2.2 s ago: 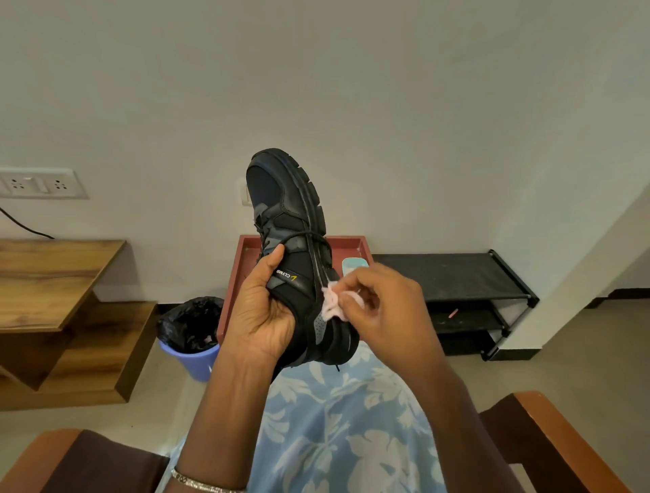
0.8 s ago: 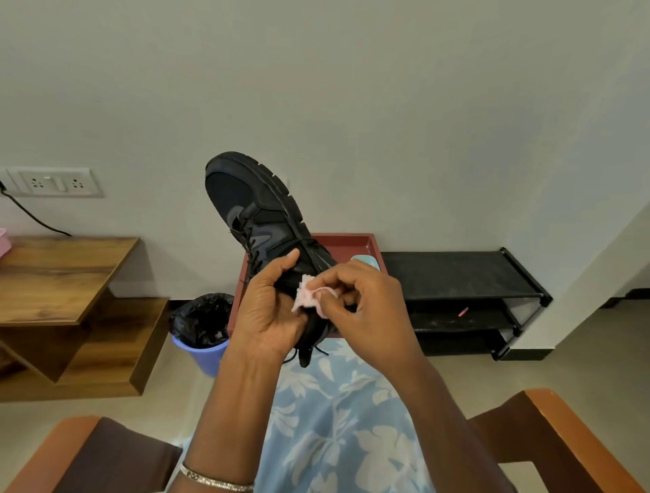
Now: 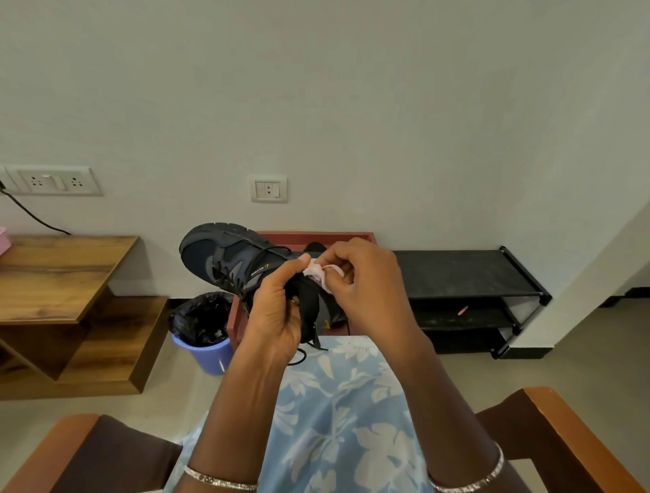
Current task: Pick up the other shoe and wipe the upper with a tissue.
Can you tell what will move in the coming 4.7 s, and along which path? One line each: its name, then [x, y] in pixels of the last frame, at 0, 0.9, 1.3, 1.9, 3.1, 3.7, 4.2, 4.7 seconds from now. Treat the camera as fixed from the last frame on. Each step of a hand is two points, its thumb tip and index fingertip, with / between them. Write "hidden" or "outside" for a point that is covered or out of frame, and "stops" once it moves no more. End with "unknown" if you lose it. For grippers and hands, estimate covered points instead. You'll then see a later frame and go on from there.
black sneaker: [262, 268] [263, 261] [261, 267] [256, 258] [258, 256] [253, 260] [248, 261] [259, 266]
crumpled pale pink tissue: [321, 273] [329, 263] [351, 287] [348, 292] [320, 295] [302, 307] [297, 302] [325, 303]
left hand: [315, 261]/[325, 264] [321, 272]/[327, 272] [310, 268]/[314, 269] [310, 260]/[314, 262] [321, 242]/[332, 271] [287, 235]/[307, 261] [276, 236]/[300, 262] [300, 248]/[308, 263]
right hand: [325, 265]/[315, 262] [342, 256]/[325, 254] [356, 275]/[348, 267] [360, 288]/[357, 276] [336, 292]/[327, 281] [323, 300]/[313, 292] [317, 298]/[306, 290] [340, 298]/[330, 287]

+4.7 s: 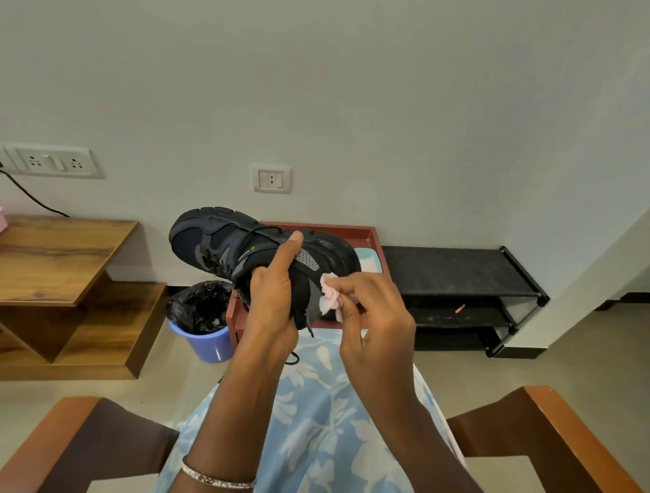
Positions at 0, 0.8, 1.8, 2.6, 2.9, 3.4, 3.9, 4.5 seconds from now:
black sneaker: [264, 255] [269, 256] [274, 266] [264, 260] [258, 263] [246, 264] [252, 266] [257, 268]
crumpled pale pink tissue: [330, 295] [339, 261] [345, 283] [323, 245] [300, 270] [312, 286] [308, 300] [312, 277]
left hand: [307, 238]/[314, 254] [311, 247]/[319, 253] [292, 245]/[302, 249] [277, 222]/[321, 241] [267, 229]/[335, 270] [267, 226]/[315, 261] [263, 221]/[306, 247] [261, 223]/[308, 243]
right hand: [346, 290]/[336, 279] [361, 254]/[339, 246] [367, 278]/[352, 272] [339, 249]/[325, 240] [315, 263]/[301, 256] [326, 275]/[316, 266] [315, 300]/[310, 288] [321, 273]/[319, 262]

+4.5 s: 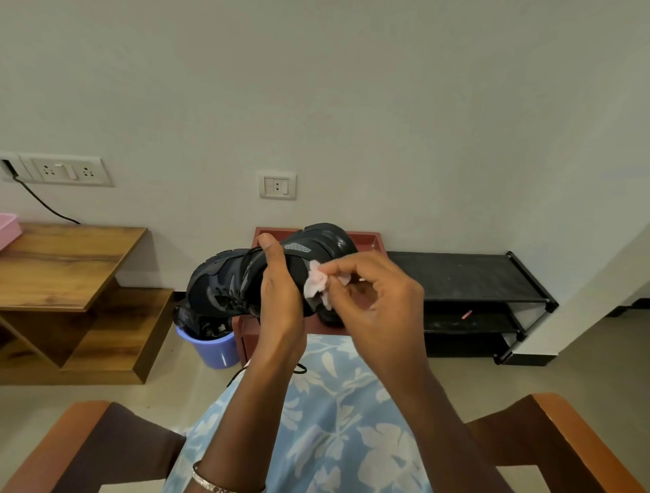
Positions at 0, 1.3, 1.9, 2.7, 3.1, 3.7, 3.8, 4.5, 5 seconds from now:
black sneaker: [264, 274] [271, 272] [275, 270] [292, 273] [284, 269] [273, 275] [271, 277] [273, 283] [288, 277]
crumpled pale pink tissue: [318, 283] [328, 287] [343, 284] [355, 289] [332, 266] [340, 295] [348, 301] [340, 296] [332, 257]
left hand: [268, 230]/[314, 249] [263, 232]/[300, 245] [264, 232]/[294, 244] [268, 230]/[306, 244] [287, 227]/[337, 245] [280, 219]/[315, 236] [282, 218]/[313, 234] [289, 217]/[326, 234] [290, 226]/[344, 239]
right hand: [327, 279]/[324, 268] [340, 285]/[335, 277] [359, 278]/[348, 270] [370, 279]/[363, 271] [348, 261]/[340, 252] [349, 286]/[346, 280] [354, 298]/[356, 292] [346, 292]/[346, 287] [346, 263]/[338, 253]

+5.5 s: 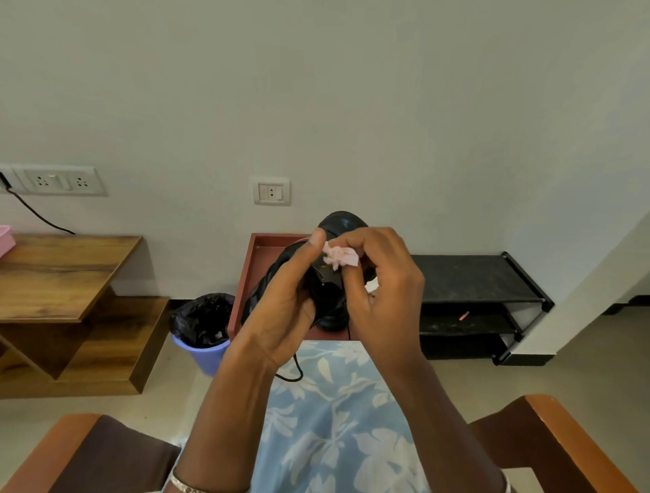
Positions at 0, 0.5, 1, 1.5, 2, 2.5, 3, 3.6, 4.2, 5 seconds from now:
black sneaker: [310, 276] [324, 299] [320, 302] [323, 300] [328, 297] [328, 292] [323, 286] [325, 284] [320, 283] [334, 296]
crumpled pale pink tissue: [340, 255] [332, 285] [322, 280] [331, 275] [322, 231] [338, 243] [344, 264] [350, 244] [357, 252] [353, 235]
left hand: [320, 238]/[356, 244] [292, 223]/[360, 238] [281, 220]/[345, 250] [308, 231]/[354, 247] [316, 241]/[358, 242] [308, 236]/[351, 238] [295, 232]/[337, 235] [313, 236]/[341, 238] [317, 238]/[328, 248] [316, 240]/[342, 239]
right hand: [346, 247]/[338, 246] [344, 294]/[340, 279] [341, 285]/[331, 276] [346, 282]/[344, 265] [340, 235]/[329, 228] [348, 246]/[342, 237] [353, 260]/[347, 251] [357, 239]/[354, 232] [362, 236]/[361, 231] [365, 228]/[367, 220]

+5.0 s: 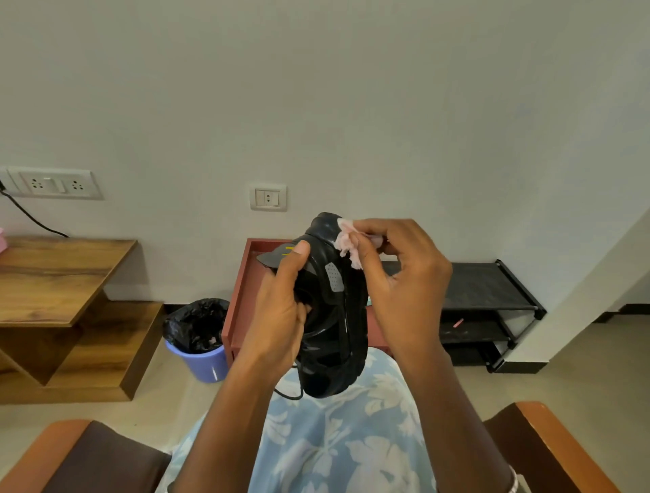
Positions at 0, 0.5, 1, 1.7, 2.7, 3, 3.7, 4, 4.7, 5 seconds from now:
black sneaker: [329, 302] [328, 306] [313, 297] [316, 298] [311, 281] [311, 299] [306, 284] [303, 296] [309, 297] [322, 299]
crumpled pale pink tissue: [348, 242] [348, 259] [337, 296] [324, 265] [308, 309] [309, 280] [274, 285] [299, 291] [327, 294] [332, 243]
left hand: [311, 247]/[337, 246] [301, 242]/[332, 242] [262, 235]/[290, 234] [278, 242]/[325, 243] [240, 237]/[299, 235] [240, 240]/[300, 240] [257, 244]/[308, 244] [247, 237]/[307, 245] [238, 240]/[295, 234] [256, 241]/[316, 235]
right hand: [360, 235]/[362, 228] [356, 255]/[357, 249] [345, 287]/[346, 281] [337, 258]/[327, 252] [324, 310]/[315, 297] [323, 280]/[315, 270] [337, 275]/[326, 239] [325, 285]/[314, 276] [337, 293]/[331, 285] [348, 241]/[340, 232]

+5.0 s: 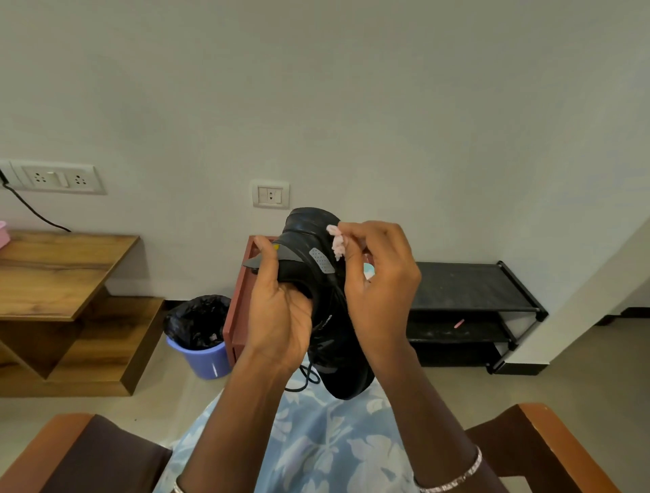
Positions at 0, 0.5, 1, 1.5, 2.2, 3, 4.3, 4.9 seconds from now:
black sneaker: [325, 297] [319, 292] [313, 292] [313, 294] [313, 290] [314, 294] [310, 294] [298, 274]
crumpled pale pink tissue: [336, 241] [340, 270] [348, 300] [336, 279] [330, 274] [338, 294] [343, 288] [304, 313]
left hand: [260, 237]/[320, 233] [244, 234]/[299, 228] [239, 236]/[290, 230] [242, 234]/[294, 230] [246, 235]/[303, 229] [243, 238]/[298, 231] [226, 238]/[276, 228] [216, 243]/[269, 227]
right hand: [352, 239]/[344, 230] [351, 265]/[346, 257] [352, 295]/[353, 289] [345, 281]/[340, 271] [337, 279]/[330, 272] [349, 296]/[341, 292] [350, 286]/[342, 279] [311, 304]/[306, 296]

